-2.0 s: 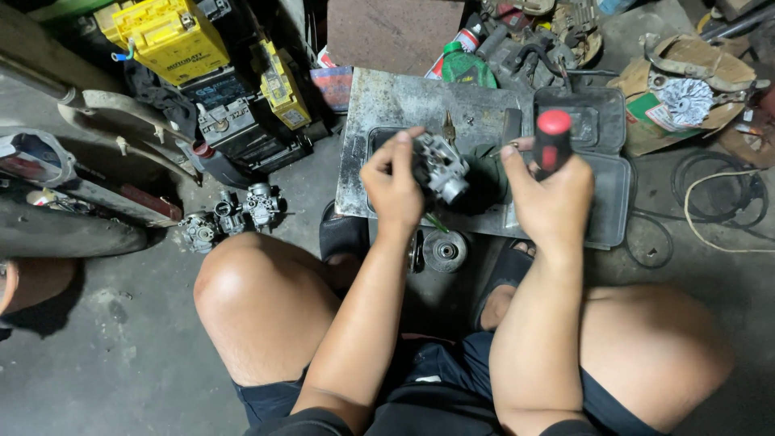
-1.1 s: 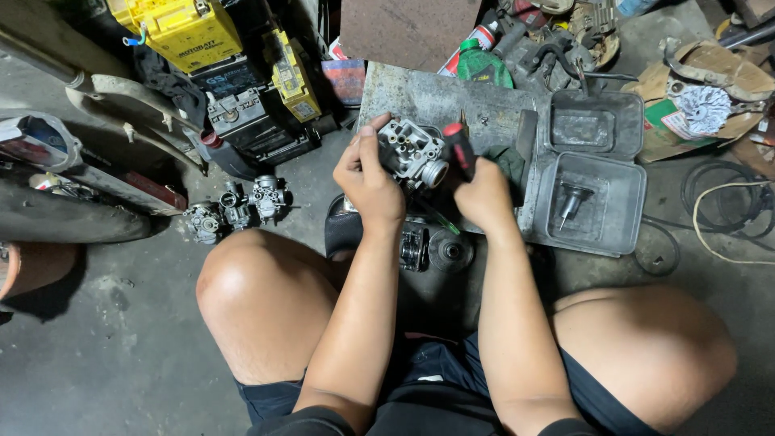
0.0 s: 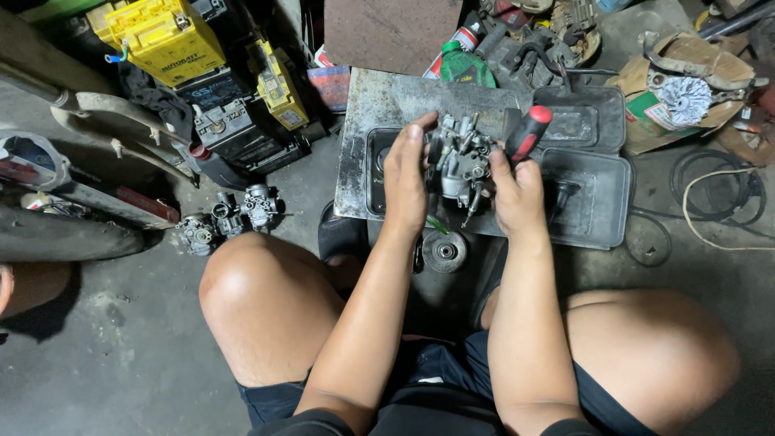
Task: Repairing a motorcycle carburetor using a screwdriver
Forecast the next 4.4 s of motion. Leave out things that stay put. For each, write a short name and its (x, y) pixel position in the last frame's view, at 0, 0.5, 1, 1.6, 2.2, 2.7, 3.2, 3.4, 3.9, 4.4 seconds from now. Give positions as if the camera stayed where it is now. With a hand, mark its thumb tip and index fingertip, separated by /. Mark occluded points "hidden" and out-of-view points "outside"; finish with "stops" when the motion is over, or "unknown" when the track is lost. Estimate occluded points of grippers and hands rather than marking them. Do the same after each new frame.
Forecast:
silver metal carburetor body: (463, 161) (463, 144) (446, 139) (433, 145) (442, 161) (462, 169) stops
red and black screwdriver: (523, 140) (523, 136) (510, 135) (488, 146) (609, 173) (586, 164) (557, 154) (542, 159) (531, 166) (533, 182)
left hand: (414, 130)/(433, 112) (429, 140)/(436, 120) (467, 183)/(410, 122) (427, 157)/(397, 122) (435, 149)/(429, 127) (458, 156)/(447, 138) (461, 156)/(448, 137) (464, 158)/(451, 138) (461, 165)/(451, 142) (450, 170)/(449, 143)
right hand: (499, 157)/(488, 152) (499, 136)/(489, 160) (486, 141)/(476, 158) (440, 168)/(444, 144) (616, 179)/(570, 171) (571, 174)/(547, 161) (516, 167)/(525, 151) (492, 178)/(517, 160) (485, 184)/(507, 168) (489, 187)/(497, 168)

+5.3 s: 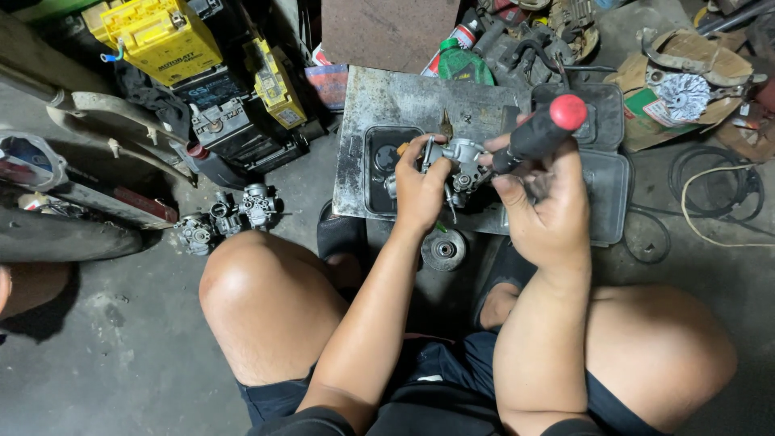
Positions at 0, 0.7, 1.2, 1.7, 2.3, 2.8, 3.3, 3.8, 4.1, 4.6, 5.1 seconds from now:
silver metal carburetor body: (459, 166) (463, 167) (464, 169) (470, 171) stops
red and black screwdriver: (530, 142) (535, 143) (544, 154) (555, 159) (560, 164) (559, 186) (553, 185) (540, 190) (551, 185) stops
left hand: (447, 164)/(445, 143) (449, 163)/(447, 144) (452, 165)/(449, 145) (457, 168)/(452, 148) stops
right hand: (497, 173)/(523, 124) (517, 168)/(617, 110) (504, 182)/(587, 133) (542, 177)/(594, 125) (566, 181)/(597, 137) (565, 213)/(574, 158) (548, 202)/(562, 154) (524, 201)/(539, 158) (588, 202)/(565, 168) (569, 211)/(569, 145) (545, 202)/(565, 151)

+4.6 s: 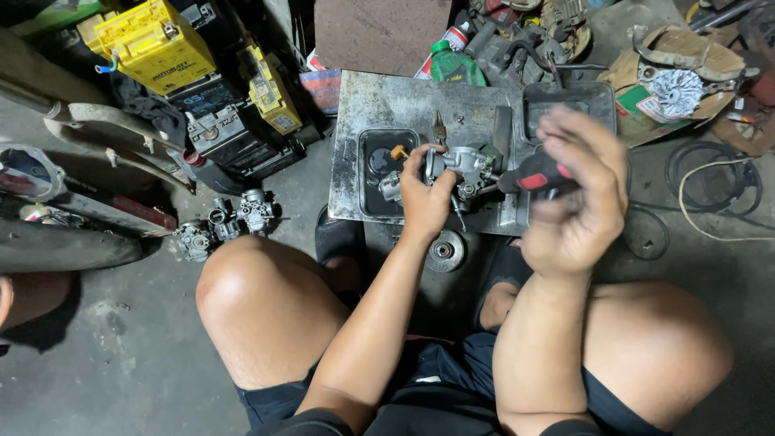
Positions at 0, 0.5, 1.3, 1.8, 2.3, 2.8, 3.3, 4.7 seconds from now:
right hand: (547, 209)/(549, 144) (525, 201)/(545, 150) (573, 204)/(553, 171) (532, 209)/(547, 167) (536, 192)/(547, 154) (551, 185)/(548, 154) (590, 194)/(559, 160) (536, 168)/(548, 144)

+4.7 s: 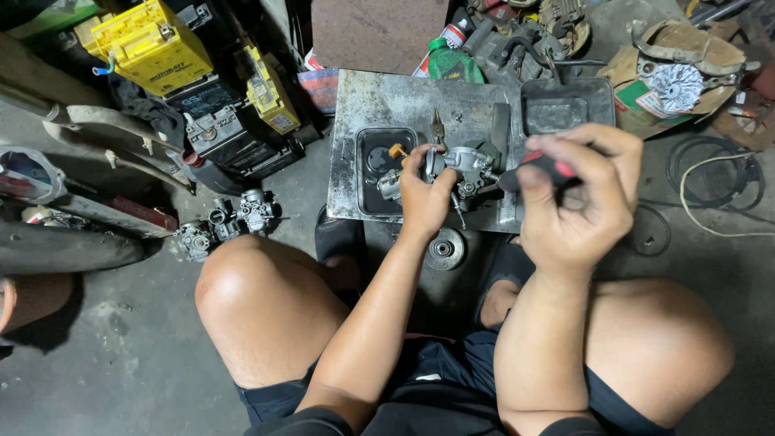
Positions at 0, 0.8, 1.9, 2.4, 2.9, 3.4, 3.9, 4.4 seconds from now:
red and black screwdriver: (533, 173) (536, 172) (538, 162) (538, 169) (528, 183) (536, 171) (557, 179) (549, 190)
right hand: (529, 165)/(541, 140) (550, 192)/(560, 151) (575, 172)/(562, 132) (572, 185)/(569, 141) (526, 206)/(538, 156) (539, 180)/(550, 138) (576, 204)/(586, 161) (555, 196)/(579, 152)

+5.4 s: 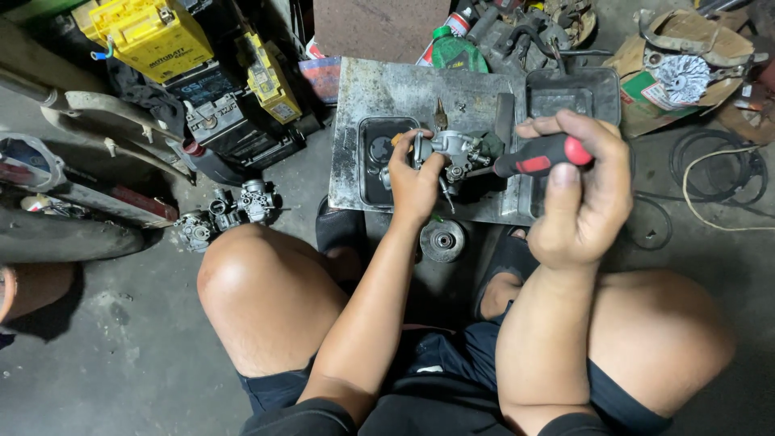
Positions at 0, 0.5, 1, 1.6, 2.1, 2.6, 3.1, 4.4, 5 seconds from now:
right hand: (565, 166)/(562, 120) (557, 165)/(546, 126) (532, 187)/(533, 142) (548, 161)/(553, 122) (572, 170)/(563, 136) (546, 181)/(551, 129) (536, 171)/(550, 126) (532, 152)/(552, 109) (550, 171)/(544, 108)

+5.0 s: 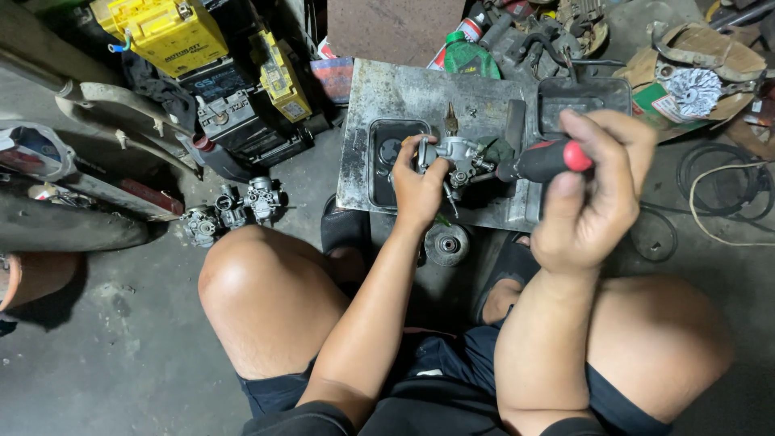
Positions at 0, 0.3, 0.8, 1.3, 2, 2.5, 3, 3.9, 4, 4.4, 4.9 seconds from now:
silver metal carburetor body: (453, 161) (448, 160) (447, 160) (461, 159) (468, 159) (466, 158) (456, 157) (447, 157) stops
red and black screwdriver: (541, 161) (539, 165) (535, 166) (545, 158) (556, 145) (567, 145) (539, 138) (531, 130) (534, 136) (524, 134) (541, 146)
left hand: (443, 161)/(436, 142) (438, 160)/(431, 143) (438, 157)/(429, 142) (451, 158)/(447, 139) (459, 159)/(453, 135) (456, 156)/(448, 132) (447, 156)/(437, 134) (436, 158)/(432, 138) stops
right hand: (572, 180)/(566, 117) (573, 177)/(568, 113) (536, 168)/(570, 111) (556, 172)/(563, 124) (532, 155)/(551, 117) (515, 154)/(526, 141) (504, 163)/(517, 136) (505, 150)/(593, 100) (518, 157)/(572, 105) (530, 155)/(568, 101) (534, 154)/(577, 118)

